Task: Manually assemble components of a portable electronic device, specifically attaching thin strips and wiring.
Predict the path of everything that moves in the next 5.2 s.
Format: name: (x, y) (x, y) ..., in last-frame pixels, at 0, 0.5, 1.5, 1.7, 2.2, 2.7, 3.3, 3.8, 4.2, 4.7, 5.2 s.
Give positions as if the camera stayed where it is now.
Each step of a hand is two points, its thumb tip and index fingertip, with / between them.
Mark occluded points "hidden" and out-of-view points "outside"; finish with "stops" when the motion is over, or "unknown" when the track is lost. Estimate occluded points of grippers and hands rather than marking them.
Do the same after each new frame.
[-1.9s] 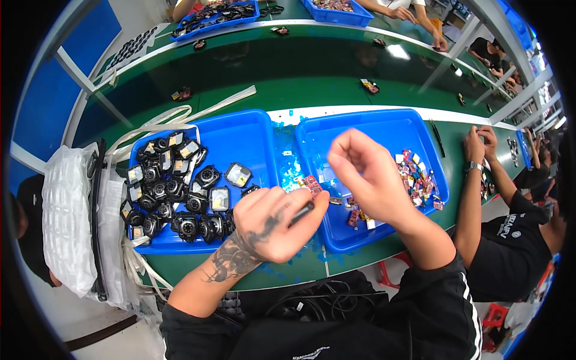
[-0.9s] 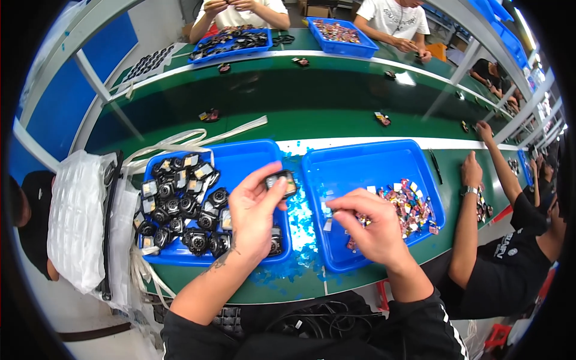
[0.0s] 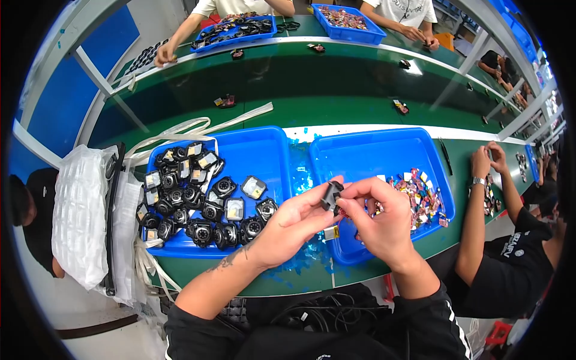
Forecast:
black watch case: (332, 196) (340, 186) (354, 189) (354, 192) (363, 200) (346, 188) (345, 206) (347, 195) (326, 166) (365, 114) (365, 114)
red circuit board with wired battery: (335, 221) (336, 209) (352, 210) (351, 211) (357, 217) (348, 206) (350, 212) (339, 207) (320, 179) (361, 110) (361, 110)
black watch case: (254, 187) (254, 187) (254, 187) (254, 187) (254, 187) (254, 187) (254, 187) (254, 187) (254, 187) (262, 177) (277, 165)
left hand: (331, 208)/(341, 181) (331, 205)/(338, 184) (331, 216)/(337, 187) (329, 216)/(335, 189) (326, 215)/(334, 187) (318, 195)/(325, 172) (334, 216)/(342, 207) (334, 212)/(340, 184) (315, 193)/(301, 159) (263, 177)/(259, 166) (281, 161)/(278, 151)
right hand: (342, 199)/(347, 194) (341, 200)/(343, 193) (341, 209)/(348, 207) (345, 211)/(359, 210) (338, 210)/(363, 198) (344, 214)/(347, 202) (357, 214)/(358, 206) (345, 209)/(358, 180) (339, 167)/(344, 135) (358, 103)/(366, 95) (382, 226)/(380, 216)

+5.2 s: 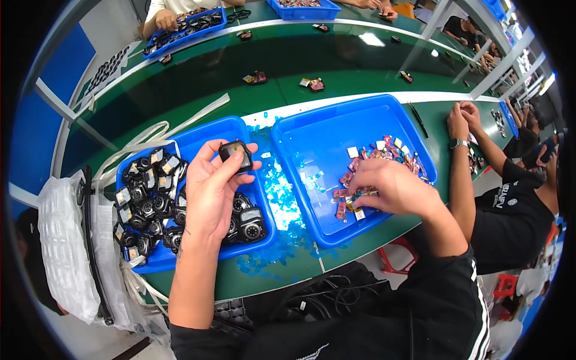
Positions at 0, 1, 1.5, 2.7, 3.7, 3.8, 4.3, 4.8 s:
black watch case: (236, 156) (279, 182) (273, 174) (288, 168) (270, 159) (273, 162) (291, 176) (295, 171)
red circuit board with wired battery: (355, 200) (295, 186) (283, 187) (284, 185) (283, 186) (286, 190) (303, 193) (299, 185)
left hand: (241, 151)/(236, 141) (306, 193)/(306, 185) (295, 184)/(306, 181) (294, 192)/(293, 151) (281, 180)/(283, 149) (282, 183)/(296, 159) (302, 194)/(306, 182) (303, 196)/(312, 163)
right hand: (362, 200)/(358, 190) (317, 190)/(324, 184) (312, 169)/(303, 162) (303, 180)/(303, 175) (313, 194)/(315, 180) (317, 190)/(315, 180) (324, 191)/(324, 183) (314, 187)/(321, 159)

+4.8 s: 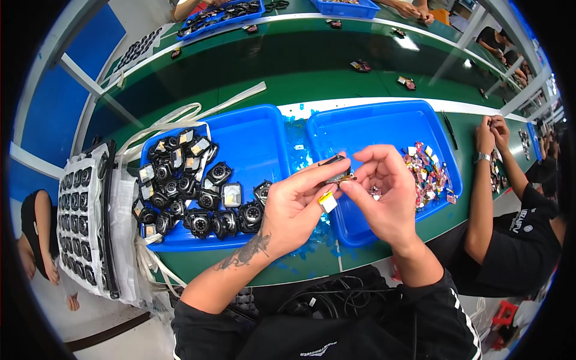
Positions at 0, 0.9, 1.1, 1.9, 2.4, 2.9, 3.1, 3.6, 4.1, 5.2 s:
black watch case: (334, 166) (351, 79) (366, 78) stops
red circuit board with wired battery: (337, 181) (347, 76) (363, 74) stops
black watch case: (231, 195) (229, 194) (231, 153) (289, 164) (288, 167) (282, 168) (286, 170) (296, 179) (300, 183) (284, 168)
red circuit board with wired battery: hidden hidden hidden (387, 145) (333, 176) (328, 179) (330, 178) (334, 189) (336, 200) (315, 176)
left hand: (332, 192)/(345, 160) (230, 199)/(232, 183) (233, 154)/(232, 131) (307, 181)/(317, 164) (323, 188)/(319, 173) (314, 192)/(314, 182) (320, 192)/(319, 185) (328, 204)/(324, 195) (329, 208)/(325, 199) (310, 185)/(316, 172)
right hand: (344, 185)/(355, 157) (345, 81)/(353, 73) (381, 81)/(381, 78) (393, 141)/(393, 145) (346, 170)/(341, 172) (320, 202)/(320, 186) (325, 195)/(334, 182) (340, 185)/(338, 187) (340, 192)/(342, 197) (326, 171)/(320, 162)

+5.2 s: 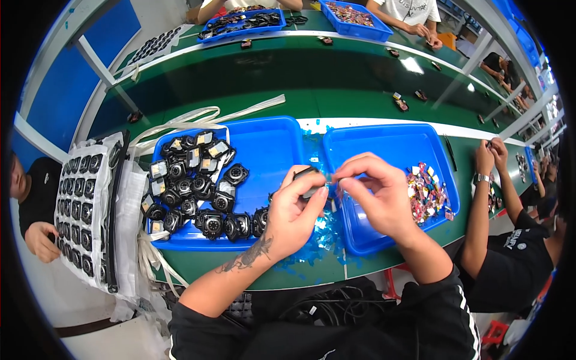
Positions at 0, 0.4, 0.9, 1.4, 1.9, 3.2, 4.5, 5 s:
black watch case: (306, 177) (314, 179) (310, 182) (328, 176) (334, 178) (329, 171) (336, 185) (332, 186)
red circuit board with wired battery: (333, 187) (325, 197) (344, 190) (334, 198) (337, 203) (330, 196) (339, 198) (334, 208)
left hand: (327, 195)/(332, 184) (321, 188)/(312, 146) (309, 184)/(316, 157) (323, 194)/(328, 165) (327, 199)/(334, 169) (317, 182)/(323, 154) (336, 206)/(342, 181) (329, 198)/(316, 155)
right hand: (344, 183)/(340, 175) (333, 192)/(325, 176) (358, 180)/(352, 148) (337, 190)/(340, 184) (338, 191)/(338, 184) (341, 212)/(342, 192) (345, 198)/(358, 178) (336, 197)/(342, 164)

